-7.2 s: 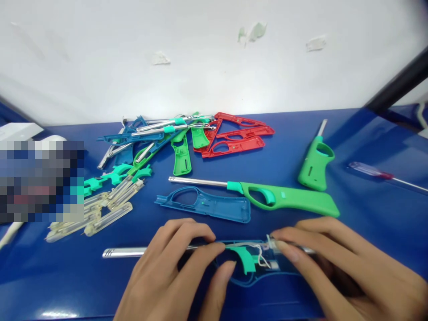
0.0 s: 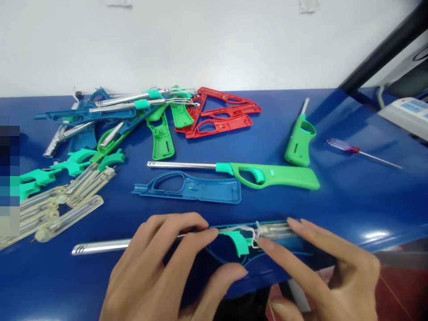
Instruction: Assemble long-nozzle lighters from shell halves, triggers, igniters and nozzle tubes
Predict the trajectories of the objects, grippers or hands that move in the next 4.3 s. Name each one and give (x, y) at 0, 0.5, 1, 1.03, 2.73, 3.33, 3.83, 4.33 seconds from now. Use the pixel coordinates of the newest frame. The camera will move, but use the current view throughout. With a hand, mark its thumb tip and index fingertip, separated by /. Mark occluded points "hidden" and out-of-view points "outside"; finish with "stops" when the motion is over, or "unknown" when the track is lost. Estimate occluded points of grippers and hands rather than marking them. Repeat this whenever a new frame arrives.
blue lighter body with metal nozzle and teal trigger: (227, 242) (229, 237) (229, 237) (230, 237) (226, 238) (226, 232) (224, 253) (222, 247)
clear fuel tank: (276, 232) (276, 229) (277, 228) (277, 228) (273, 227) (278, 224) (289, 272) hidden
left hand: (223, 251)/(217, 239) (220, 251)/(218, 239) (227, 251)/(217, 238) (227, 251)/(218, 238) (209, 251)/(216, 238) (204, 258)/(217, 244) unknown
right hand: (279, 286)/(265, 240) (281, 275)/(268, 243) (292, 264)/(270, 236) (292, 264)/(271, 237) (283, 253)/(279, 238) (285, 255)/(284, 234) (253, 235)/(233, 205) (223, 192)/(209, 183)

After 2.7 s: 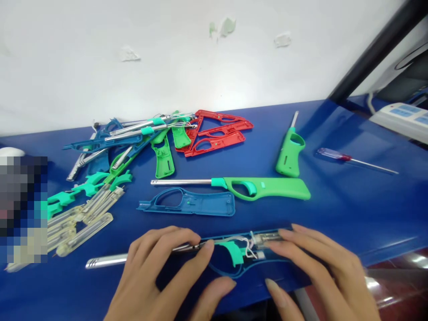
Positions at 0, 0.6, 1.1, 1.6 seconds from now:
blue lighter body with metal nozzle and teal trigger: (227, 252) (227, 246) (220, 265) (218, 259)
clear fuel tank: (271, 239) (275, 236) (274, 280) hidden
left hand: (207, 264)/(212, 251) (201, 270)/(211, 255) outside outside
right hand: (280, 266)/(273, 250) (282, 268)/(279, 246) (241, 246)/(223, 218) (216, 206)/(204, 198)

